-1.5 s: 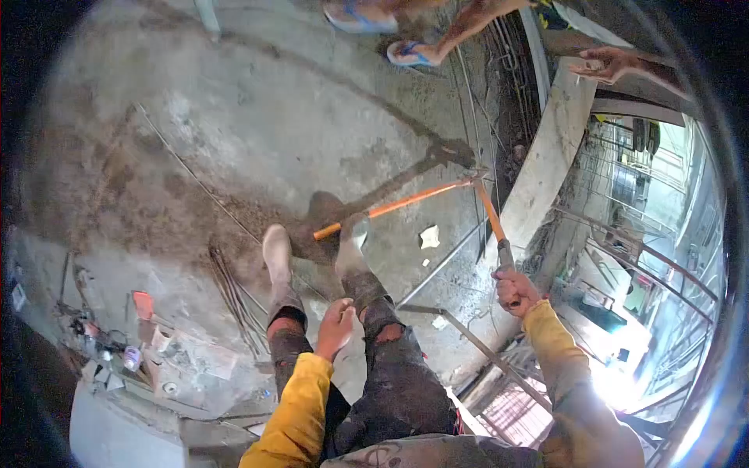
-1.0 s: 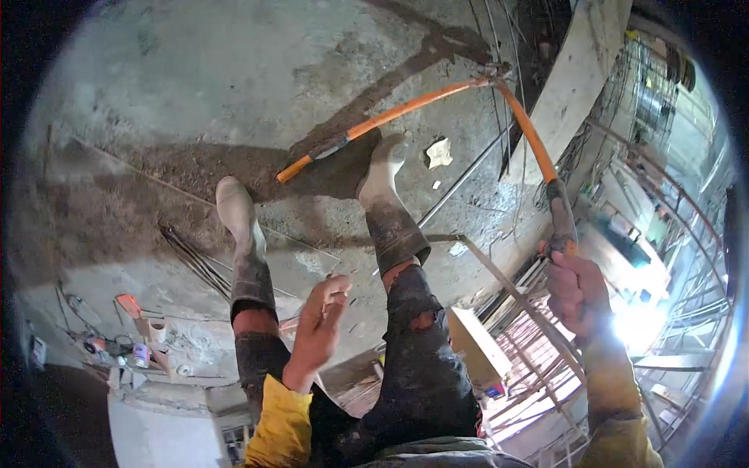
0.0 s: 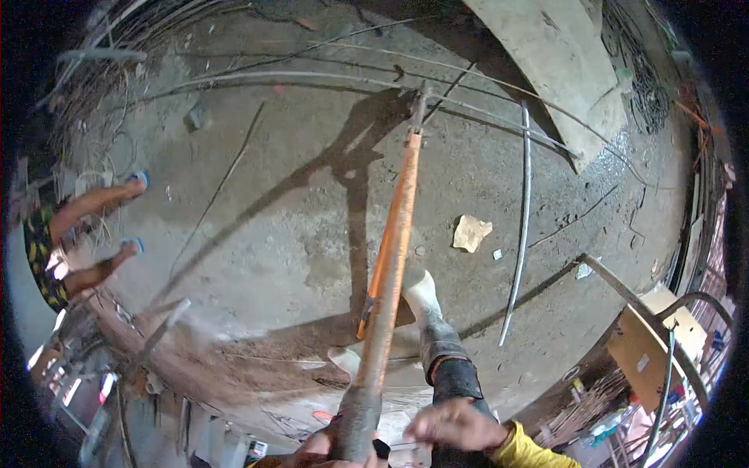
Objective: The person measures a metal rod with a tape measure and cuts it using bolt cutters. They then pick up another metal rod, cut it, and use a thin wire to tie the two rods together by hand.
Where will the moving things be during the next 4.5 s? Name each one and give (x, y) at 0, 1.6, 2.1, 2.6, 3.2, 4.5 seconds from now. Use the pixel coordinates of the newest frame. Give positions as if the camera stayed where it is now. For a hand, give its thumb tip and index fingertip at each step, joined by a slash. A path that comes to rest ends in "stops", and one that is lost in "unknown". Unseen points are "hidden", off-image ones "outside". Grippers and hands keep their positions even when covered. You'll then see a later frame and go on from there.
orange-handled bolt cutters: (404, 199) hidden hidden (384, 159) (421, 158) (397, 176)
long metal rod: (275, 75) hidden hidden (292, 86) (256, 76) (256, 76)

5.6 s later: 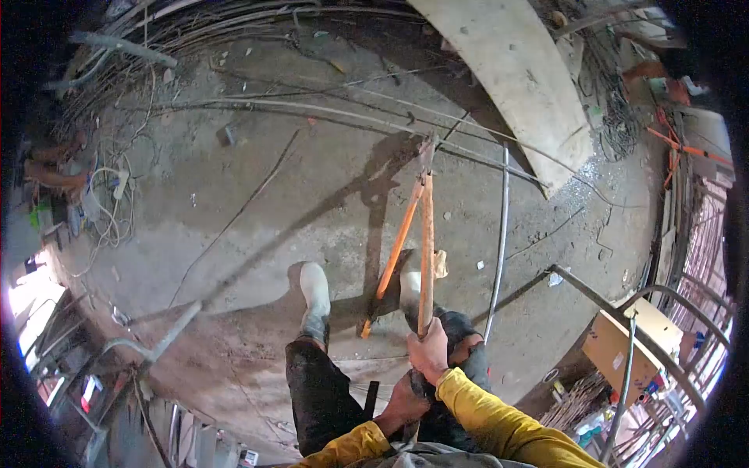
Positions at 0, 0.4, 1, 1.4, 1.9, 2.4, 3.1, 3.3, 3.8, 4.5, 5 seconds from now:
orange-handled bolt cutters: (424, 216) (425, 223) (429, 245) (423, 240) (416, 240) (412, 233) (404, 223) (404, 228) (416, 247) (422, 229) (413, 232)
left hand: (431, 397)/(427, 374) (427, 394)/(424, 371) (426, 409)/(408, 394) (417, 400)/(403, 380) (405, 390)/(395, 373) (400, 382)/(394, 369) (386, 340)/(379, 331) (387, 346)/(381, 336) (402, 391)/(398, 375) (476, 410)/(483, 414) (276, 347)/(278, 342)
right hand: (412, 332)/(425, 328) (410, 333)/(422, 327) (399, 356)/(409, 352) (390, 359)/(400, 355) (381, 356)/(388, 349) (383, 348)/(388, 339) (373, 325)/(380, 319) (375, 329)/(381, 323) (385, 365)/(394, 355) (457, 455)/(468, 437) (452, 437)/(451, 425)

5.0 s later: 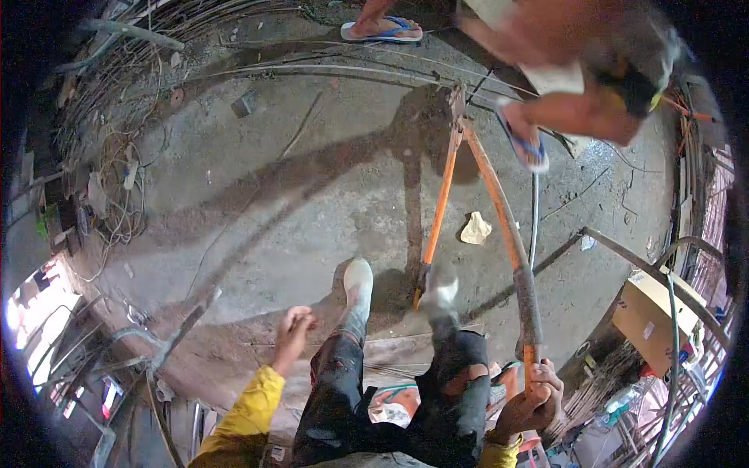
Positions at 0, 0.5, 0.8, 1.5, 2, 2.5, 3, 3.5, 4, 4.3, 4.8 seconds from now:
orange-handled bolt cutters: (474, 152) (489, 131) (504, 91) (506, 103) (567, 80) (548, 53) (468, 48) (459, 86) (557, 137) (552, 171) (466, 191)
left hand: (310, 316)/(311, 311) (376, 313)/(380, 312) (372, 311)/(375, 310) (384, 335)/(387, 334) (424, 326)/(426, 324) (426, 304)/(432, 306) (413, 293)/(421, 293) (474, 296)/(494, 301) (590, 286)/(575, 287) (562, 309)/(554, 303) (473, 338)/(456, 335)
right hand: (544, 392)/(535, 381) (616, 376)/(599, 370) unknown

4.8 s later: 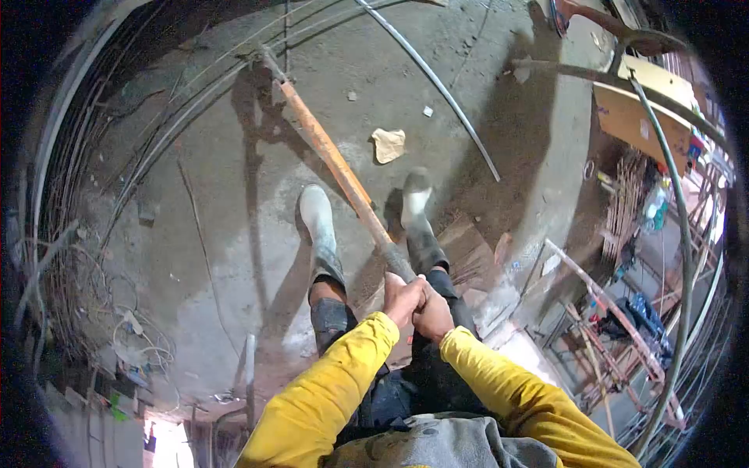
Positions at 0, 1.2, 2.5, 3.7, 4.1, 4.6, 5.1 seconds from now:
orange-handled bolt cutters: (324, 150) (315, 149) (284, 150) (300, 149) (300, 152) (290, 139) (294, 120)
short metal rod: (334, 18) (334, 18) (334, 18) (334, 18) (334, 36) (279, 15) (303, 234)
left hand: (421, 276)/(408, 278) (390, 217)/(380, 220) (348, 327)/(344, 328) (393, 313)/(387, 317) (380, 291)/(371, 293) (342, 251)/(337, 247) (280, 233)/(285, 232)
right hand: (415, 306)/(417, 284) (398, 244)/(401, 241) (345, 295)/(350, 297) (331, 48)/(337, 36) (332, 39)/(331, 33) (295, 46)/(291, 41) (183, 233)/(195, 231)

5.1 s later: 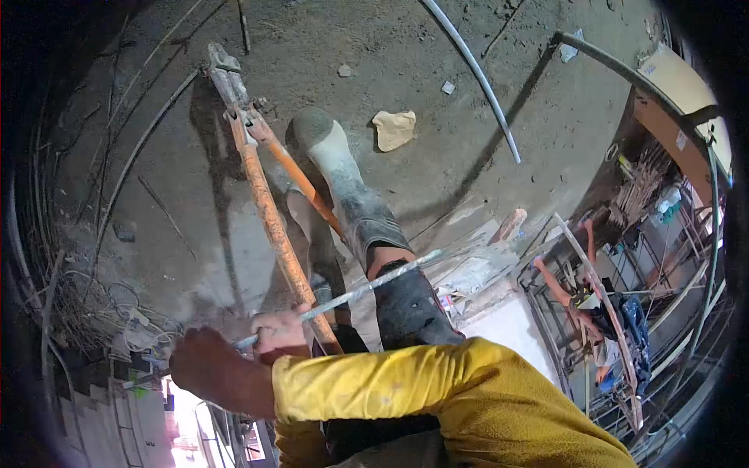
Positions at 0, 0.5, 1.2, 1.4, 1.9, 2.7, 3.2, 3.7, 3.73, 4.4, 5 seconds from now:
orange-handled bolt cutters: (255, 175) (255, 175) (249, 168) (246, 172) (246, 172) (246, 174) (259, 173) (317, 166) (317, 164) (313, 166) (304, 131)
short metal rod: (298, 318) (252, 378) (266, 359) (259, 356) (254, 347) (266, 341) (274, 336) (286, 351) (286, 352) (251, 320) (144, 222)
left hand: (273, 327)/(278, 324) (223, 330)/(231, 339) (256, 314)/(277, 302) (250, 311)/(275, 298) (249, 307)/(265, 290) (266, 324)/(270, 297) (277, 331)/(280, 314) (268, 324)/(276, 315) (267, 325)/(275, 317) (215, 290)/(233, 291) (146, 213)/(153, 212)
right hand: (181, 380)/(189, 367) (358, 461)/(349, 449) (284, 307)/(290, 290) (282, 308)/(285, 286) (278, 301)/(283, 286) (262, 268)/(268, 247) (269, 257)/(277, 246) (315, 239)/(320, 233) (316, 237)/(322, 232) (317, 273)/(323, 257) (295, 227)/(301, 206)

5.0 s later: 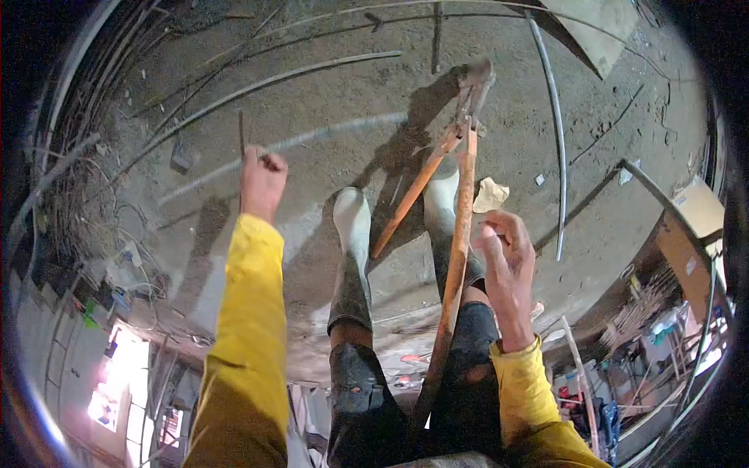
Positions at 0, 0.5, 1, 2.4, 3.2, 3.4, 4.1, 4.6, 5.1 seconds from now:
short metal rod: (275, 147) (300, 90) (299, 80) (426, 38) (434, 36) (434, 38) (420, 45) (412, 46) (431, 46)
long metal rod: (234, 96) (234, 96) (252, 91) (378, 44) (388, 40) (386, 42) (342, 54) (321, 59) (335, 59)
left hand: (251, 146)/(260, 150) (275, 89)/(282, 94) (299, 84)/(290, 61) (456, 45)/(451, 35) (463, 41)/(464, 34) (462, 39)/(463, 33) (443, 73)/(448, 52) (312, 70)/(311, 51) (313, 65)/(315, 56)
right hand: (487, 234)/(489, 220) (384, 272)/(382, 266) (392, 258)/(387, 254) (427, 262)/(423, 249) (446, 270)/(436, 254) (446, 271)/(439, 251) (441, 257)/(435, 244) (440, 258)/(442, 245) (441, 252)/(441, 240)

